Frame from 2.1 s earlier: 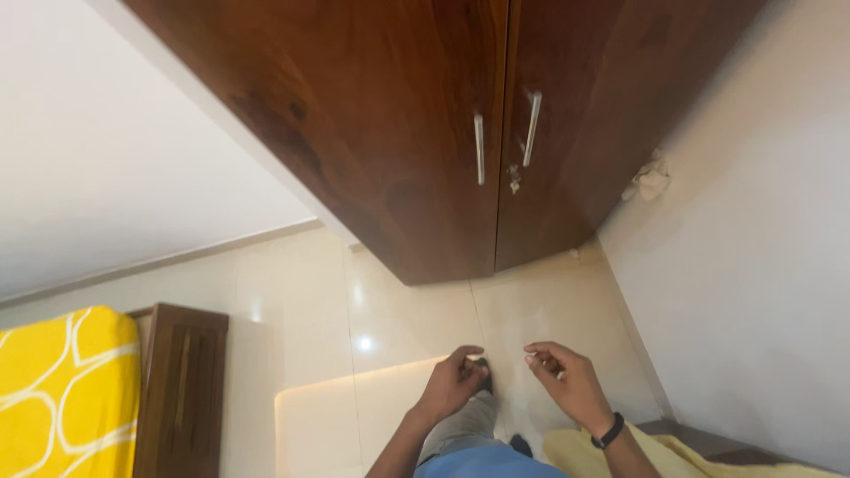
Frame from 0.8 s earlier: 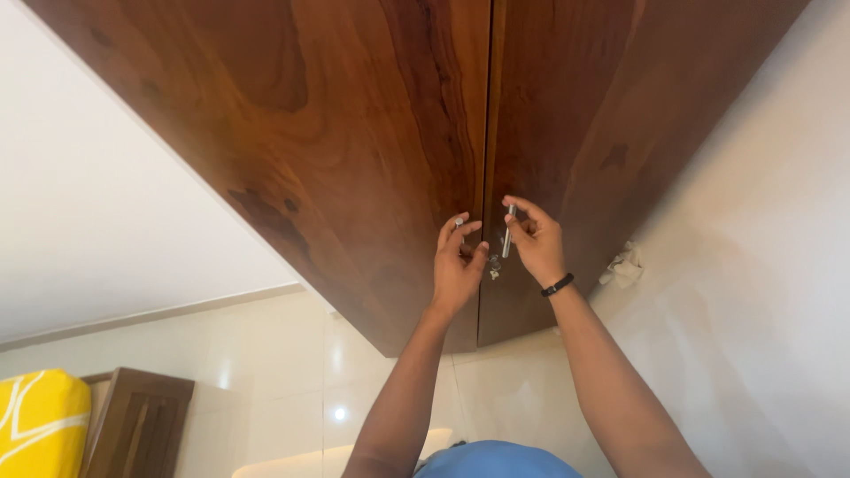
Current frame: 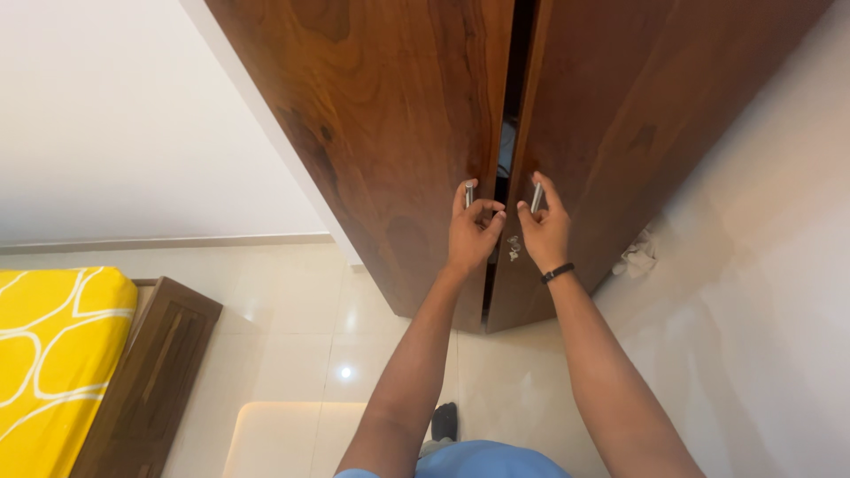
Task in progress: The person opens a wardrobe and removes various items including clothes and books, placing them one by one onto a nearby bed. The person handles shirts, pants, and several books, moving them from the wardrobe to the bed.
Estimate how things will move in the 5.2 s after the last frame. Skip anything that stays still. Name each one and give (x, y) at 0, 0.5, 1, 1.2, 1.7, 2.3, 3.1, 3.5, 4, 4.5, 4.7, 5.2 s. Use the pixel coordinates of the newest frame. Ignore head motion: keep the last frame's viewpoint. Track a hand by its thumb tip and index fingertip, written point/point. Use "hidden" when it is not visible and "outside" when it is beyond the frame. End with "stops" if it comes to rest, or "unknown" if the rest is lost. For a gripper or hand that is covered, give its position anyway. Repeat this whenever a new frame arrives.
left wooden wardrobe door: (392, 133) (356, 113) (307, 120) (289, 98) (199, 118) (179, 125) stops
right wooden wardrobe door: (637, 133) (683, 97) (730, 168) (744, 195) (743, 194) (742, 232) stops
light blue jeans: hidden (418, 61) (418, 61) (418, 61) (418, 61) (418, 61) (418, 61) (418, 61) (418, 61) (418, 61) (418, 61) (393, 51)
left hand: (500, 216)/(499, 209) (454, 253)/(428, 234) (417, 239)/(406, 239) (395, 241)/(384, 243) (258, 214)/(199, 214) (302, 231)/(253, 218) (411, 226)/(382, 185) (439, 192)/(411, 151) (517, 136)/(492, 94) (518, 73)/(518, 65) (502, 20)/(501, 16) outside
right hand: (521, 205)/(538, 171) (560, 241)/(608, 215) (719, 234)/(782, 237) (812, 255)/outside (815, 244)/(822, 252) (648, 203)/(709, 178) (511, 382)/(434, 303) (525, 308)/(489, 192) (596, 162)/(619, 71) (603, 81)/(609, 45) (605, 24)/outside outside

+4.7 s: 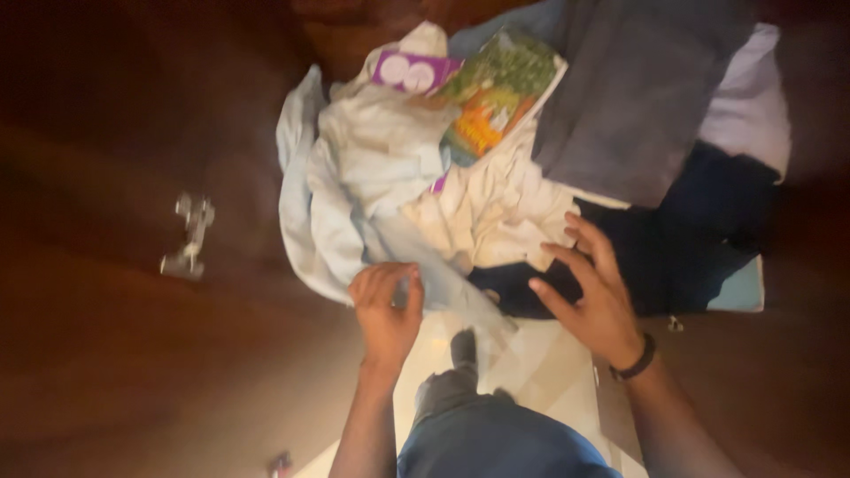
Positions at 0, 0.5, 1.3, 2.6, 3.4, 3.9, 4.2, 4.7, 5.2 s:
light blue jeans: (365, 186) (347, 208) (359, 234) outside outside outside outside outside outside
left hand: (415, 276)/(414, 271) (404, 194)/(384, 157) (408, 220)/(393, 204) outside outside outside outside outside outside
right hand: (534, 286)/(545, 249) (575, 94)/(630, 52) (517, 240)/(511, 221) outside outside outside outside outside outside

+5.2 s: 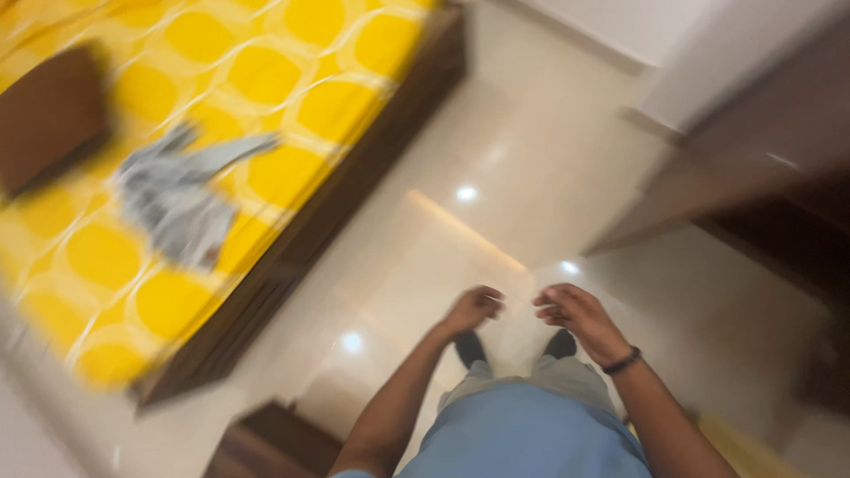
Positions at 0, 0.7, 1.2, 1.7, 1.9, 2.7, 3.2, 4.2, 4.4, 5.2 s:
dark gray trousers: outside outside outside outside outside outside outside outside outside (784, 206)
left hand: (497, 303)/(501, 295) (757, 366)/(755, 354) outside outside outside outside outside unknown
right hand: (555, 291)/(543, 296) (845, 375)/(820, 364) outside outside outside outside outside unknown

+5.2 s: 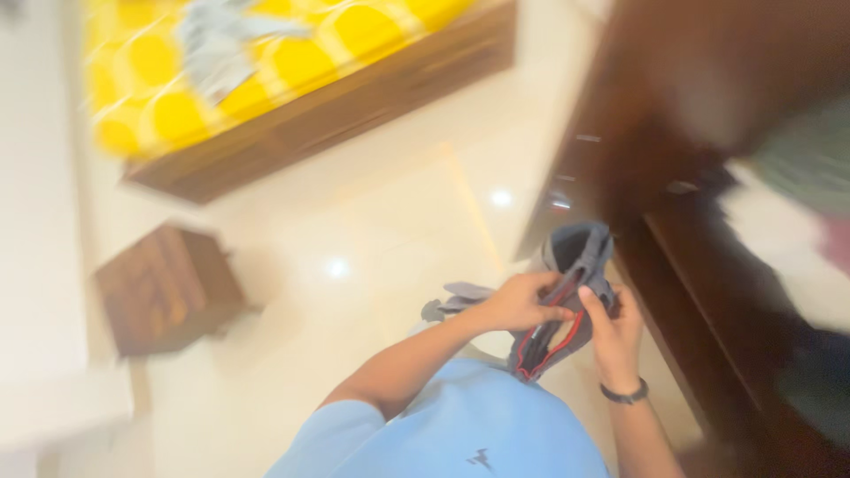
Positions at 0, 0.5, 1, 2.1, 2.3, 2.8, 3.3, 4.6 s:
dark gray trousers: (564, 299) (397, 250) (258, 66) stops
navy blue shirt: outside outside outside outside outside outside outside (594, 329)
left hand: (570, 318)/(567, 288) (366, 220)/(361, 225) (379, 153)/(381, 147) (695, 373)/(699, 365) (761, 424)/(762, 416) outside outside (601, 371)/(642, 331)
right hand: (586, 291)/(590, 290) (422, 304)/(423, 293) (404, 299)/(405, 290) (762, 415)/(753, 400) (799, 475)/(789, 460) outside outside (645, 357)/(646, 344)

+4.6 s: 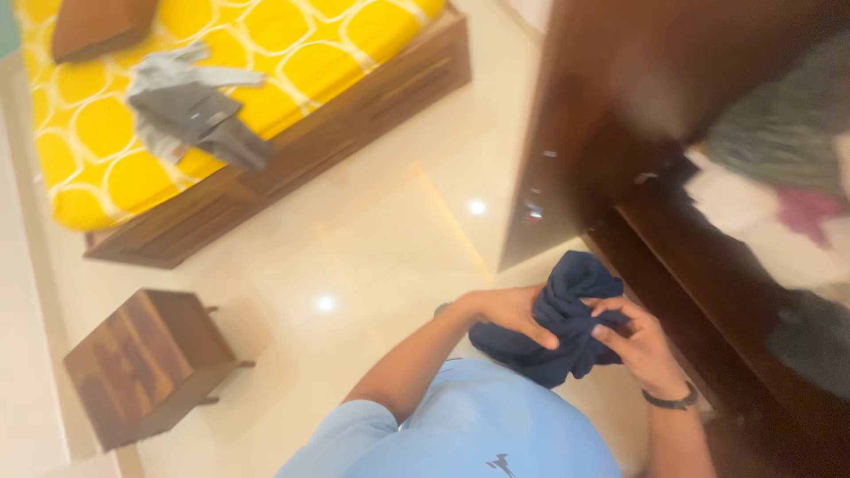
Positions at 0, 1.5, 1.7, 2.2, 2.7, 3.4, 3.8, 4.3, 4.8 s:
navy blue shirt: (558, 319) (268, 86) stops
off-white long-sleeved shirt: hidden hidden hidden hidden hidden outside outside outside (729, 302)
left hand: (552, 349)/(586, 306) (476, 317)/(477, 311) (512, 293)/(512, 288) (648, 350)/(647, 340) (731, 327)/(733, 323) (787, 264)/(792, 264) (776, 253)/(786, 252) outside (713, 270)/(694, 278)
right hand: (595, 331)/(594, 319) (521, 312)/(522, 299) (573, 309)/(572, 297) (714, 376)/(715, 365) (849, 369)/outside outside outside outside (841, 397)/outside

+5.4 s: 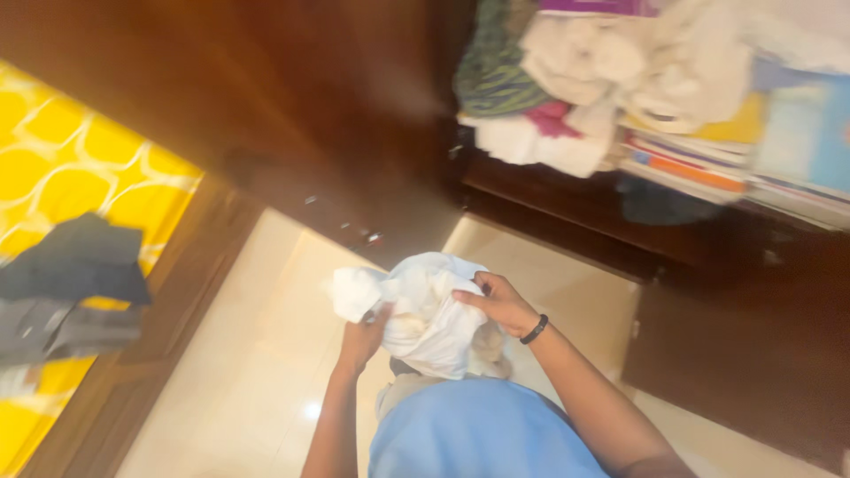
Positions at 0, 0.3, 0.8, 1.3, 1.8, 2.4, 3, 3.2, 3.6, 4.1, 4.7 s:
off-white long-sleeved shirt: (422, 312) (408, 332) (321, 342) (84, 293) (84, 293) (84, 293) hidden hidden hidden hidden hidden
folded white garment: (797, 29) (797, 29) (797, 29) (797, 29) (797, 29) (797, 29) (797, 29) (797, 29) (820, 32) outside (689, 316)
left hand: (390, 305)/(383, 296) (412, 370)/(386, 315) (260, 335)/(235, 325) (336, 358)/(335, 345) (415, 368)/(413, 358) (510, 295)/(508, 287) (691, 169)/(701, 163) (760, 101)/(772, 93) (823, 38)/(829, 29) outside (566, 279)/(586, 239)
right hand: (459, 295)/(471, 295) (400, 317)/(391, 315) (362, 378)/(359, 382) (383, 377)/(380, 383) (429, 331)/(425, 336) (565, 276)/(556, 278) (710, 250)/(700, 245) (727, 236)/(717, 232) (749, 233)/(739, 228) (818, 227)/(803, 213) (707, 313)/(704, 274)

